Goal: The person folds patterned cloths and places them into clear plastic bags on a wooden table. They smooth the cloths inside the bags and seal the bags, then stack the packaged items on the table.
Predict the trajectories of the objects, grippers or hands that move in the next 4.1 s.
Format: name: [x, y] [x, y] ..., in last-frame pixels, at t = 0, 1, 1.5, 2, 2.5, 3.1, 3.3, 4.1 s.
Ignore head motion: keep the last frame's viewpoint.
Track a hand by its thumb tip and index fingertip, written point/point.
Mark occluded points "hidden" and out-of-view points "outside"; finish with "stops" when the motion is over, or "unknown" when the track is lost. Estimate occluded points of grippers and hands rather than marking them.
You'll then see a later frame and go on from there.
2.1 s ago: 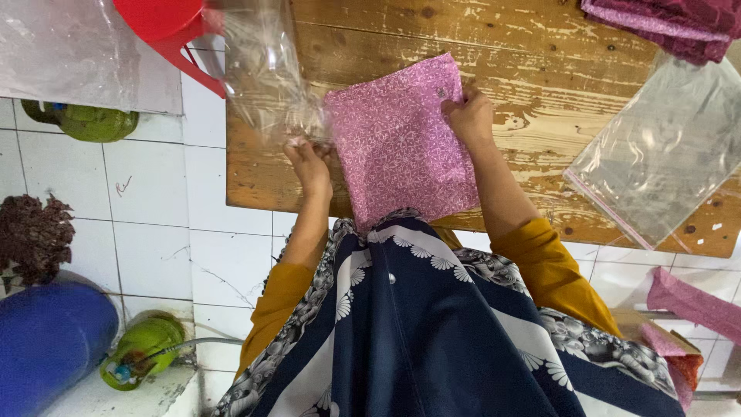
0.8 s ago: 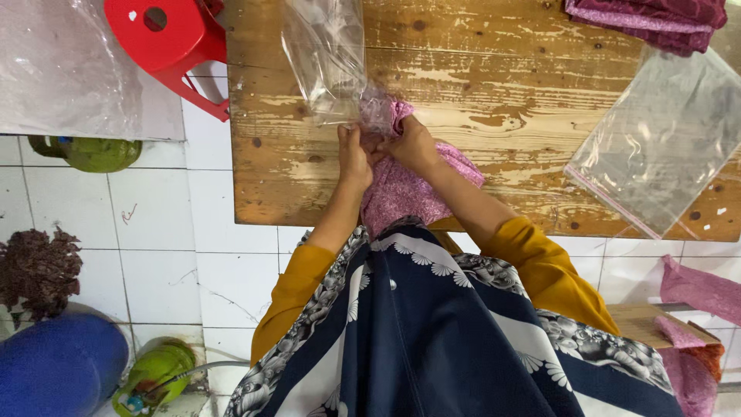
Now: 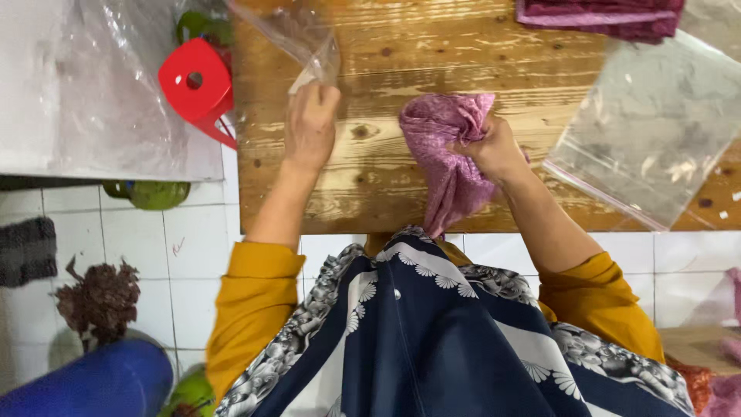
pink patterned cloth: [449, 151] [492, 206] [403, 174] [402, 192] [404, 180] [400, 169] [404, 178] [407, 171]
clear plastic bag: [289, 41] [292, 125] [306, 126] [307, 115] [355, 94] [366, 88] [380, 85] [414, 75]
left hand: [328, 99]/[333, 85] [339, 181]/[339, 173] [344, 179]/[349, 161] [333, 176]/[354, 136] [385, 169]/[432, 159] [342, 139]/[336, 128] [374, 132]/[355, 108] [412, 127]/[415, 116]
right hand: [453, 147]/[457, 134] [492, 209]/[496, 194] [396, 176]/[398, 169] [387, 170]/[380, 165] [378, 154]/[366, 138] [403, 131]/[402, 115] [401, 132]/[396, 113] [389, 117]/[391, 111]

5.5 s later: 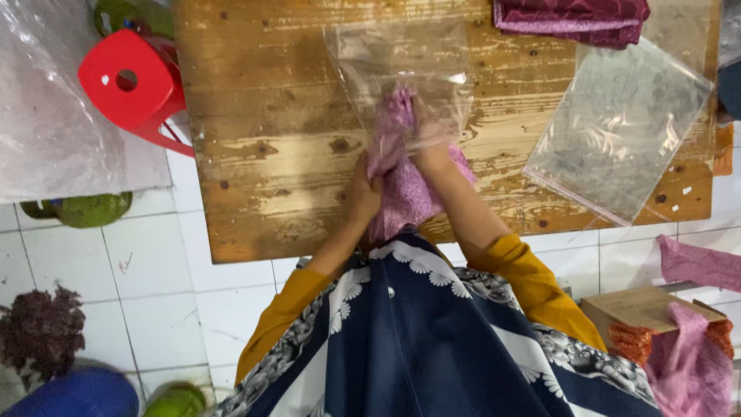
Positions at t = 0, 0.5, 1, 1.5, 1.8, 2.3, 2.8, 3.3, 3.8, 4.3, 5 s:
pink patterned cloth: [408, 171] [416, 163] [410, 164] [415, 166] [417, 164] [419, 157] [426, 158] [438, 160] [439, 169] [432, 167] [448, 167]
clear plastic bag: [402, 83] [408, 83] [403, 86] [410, 87] [412, 91] [408, 82] [412, 88] [414, 82] [416, 95] [402, 86] [419, 101]
left hand: [377, 175]/[363, 151] [400, 167]/[389, 133] [358, 143]/[351, 118] [374, 158]/[374, 148] [363, 153]/[362, 145] [379, 154]/[367, 129] [375, 155]/[370, 156] [382, 162]/[386, 145] [420, 180]/[419, 156] [416, 179]/[422, 163] [381, 138]/[366, 113]
right hand: [408, 118]/[422, 85] [429, 109]/[445, 85] [423, 144]/[442, 111] [441, 146]/[455, 126] [456, 178]/[453, 166] [427, 190]/[424, 186] [376, 156]/[379, 135] [371, 165]/[370, 129] [414, 177]/[422, 145] [425, 166]/[429, 138] [401, 161]/[403, 143]

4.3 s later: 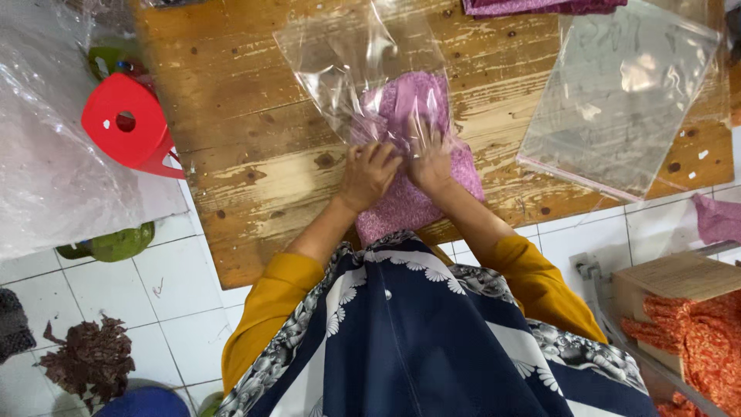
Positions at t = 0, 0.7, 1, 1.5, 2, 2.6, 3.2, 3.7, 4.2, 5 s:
pink patterned cloth: [415, 156] [430, 154] [431, 154] [420, 152] [401, 152] [377, 178] [389, 172] [412, 183] [412, 206] [416, 220]
clear plastic bag: [368, 79] [390, 91] [392, 86] [384, 84] [376, 74] [363, 106] [367, 109] [391, 147] [376, 145] [391, 185]
left hand: [397, 171]/[400, 155] [357, 134]/[339, 111] [354, 129]/[349, 107] [363, 143]/[363, 132] [345, 156]/[342, 150] [325, 168]/[322, 163] [335, 179]/[336, 168] [321, 172]/[343, 179] [322, 190]/[346, 196] [316, 222]/[339, 217]
right hand: [408, 155]/[407, 127] [382, 154]/[381, 135] [367, 159]/[365, 127] [403, 146]/[412, 114] [432, 131]/[448, 135] [411, 157]/[420, 153] [422, 158]/[426, 154] [444, 128]/[421, 145] [432, 151]/[410, 169] [472, 179]/[455, 189]

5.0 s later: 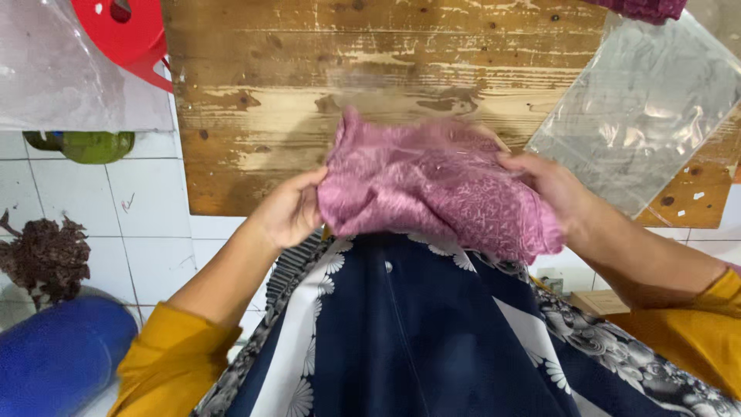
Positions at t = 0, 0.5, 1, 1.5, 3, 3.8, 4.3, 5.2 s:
pink patterned cloth: [428, 188] [438, 222] [417, 217] [400, 131] [394, 95] [389, 79] [379, 77] [380, 77]
clear plastic bag: [411, 145] [432, 194] [423, 197] [405, 136] [399, 103] [399, 99] [391, 99] [390, 103]
left hand: [323, 167]/[348, 168] [311, 207]/[336, 229] [302, 212]/[336, 239] [300, 151]/[313, 147] [420, 173]/[418, 170] [417, 207]/[417, 191] [423, 198]/[422, 188] [425, 144]/[449, 126]
right hand: [499, 157]/[476, 164] [534, 180]/[503, 200] [538, 190]/[513, 229] [511, 134]/[479, 139] [445, 172]/[453, 156] [457, 175]/[454, 175] [473, 191]/[451, 182] [445, 184]/[466, 190]

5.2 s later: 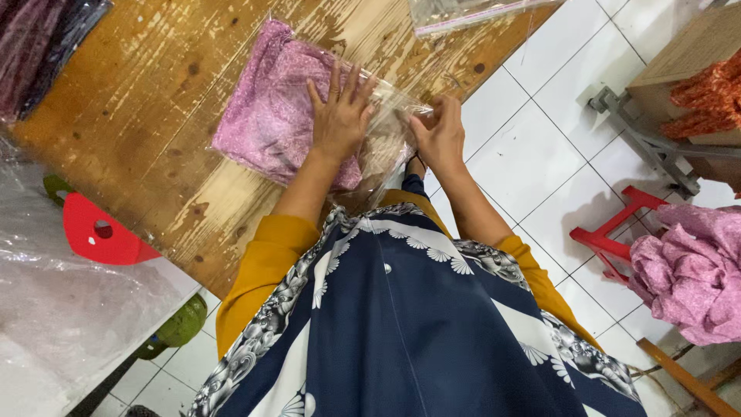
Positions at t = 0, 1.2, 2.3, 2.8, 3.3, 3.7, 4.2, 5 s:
pink patterned cloth: [289, 107] [295, 104] [304, 113] [315, 108] [324, 116] [326, 120] [322, 126] [345, 119]
clear plastic bag: [315, 114] [320, 113] [322, 118] [336, 110] [344, 114] [344, 119] [345, 124] [351, 118]
left hand: [371, 109]/[372, 77] [371, 124]/[372, 91] [412, 172]/[405, 147] [245, 78]/[236, 69] [284, 70]/[276, 73] [275, 73]/[270, 79] [275, 75]/[275, 79] [271, 70]/[264, 77]
right hand: [415, 121]/[436, 107] [427, 140]/[418, 141] [386, 130]/[375, 104] [363, 123]/[365, 112] [365, 119]/[375, 117] [359, 137]/[379, 104] [340, 125]/[353, 109] [416, 127]/[428, 112]

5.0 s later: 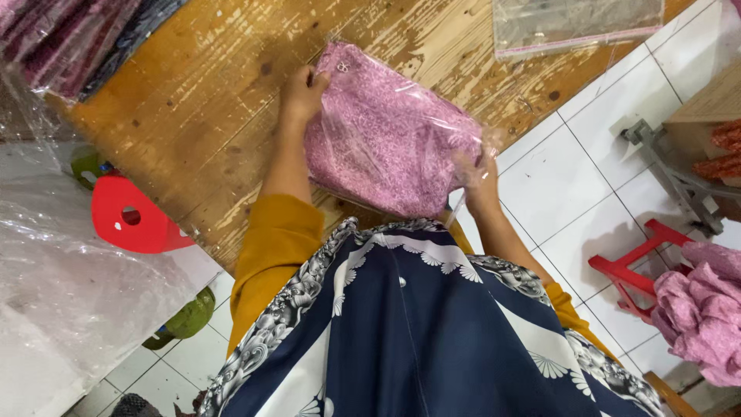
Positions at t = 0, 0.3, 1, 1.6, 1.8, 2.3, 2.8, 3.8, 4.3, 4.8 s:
pink patterned cloth: [388, 133] [391, 129] [403, 108] [392, 83] [393, 80] [390, 71] [388, 77] [373, 61] stops
clear plastic bag: [394, 133] [399, 132] [409, 109] [394, 88] [395, 84] [390, 71] [388, 77] [372, 62] stops
left hand: [327, 75]/[318, 81] [324, 73]/[322, 76] [307, 115]/[303, 124] [389, 165]/[389, 172] [422, 166]/[388, 158] [424, 142]/[419, 138] [409, 173]/[396, 173] [361, 77]/[336, 60] [398, 112]/[373, 91] [437, 130]/[411, 116]
right hand: [461, 152]/[473, 140] [464, 142]/[472, 130] [496, 105]/[509, 77] [486, 115]/[493, 74] [493, 120]/[490, 81] [455, 155]/[438, 134] [447, 155]/[431, 120] [366, 26]/outside [420, 46]/[408, 10] [424, 63]/[408, 32]

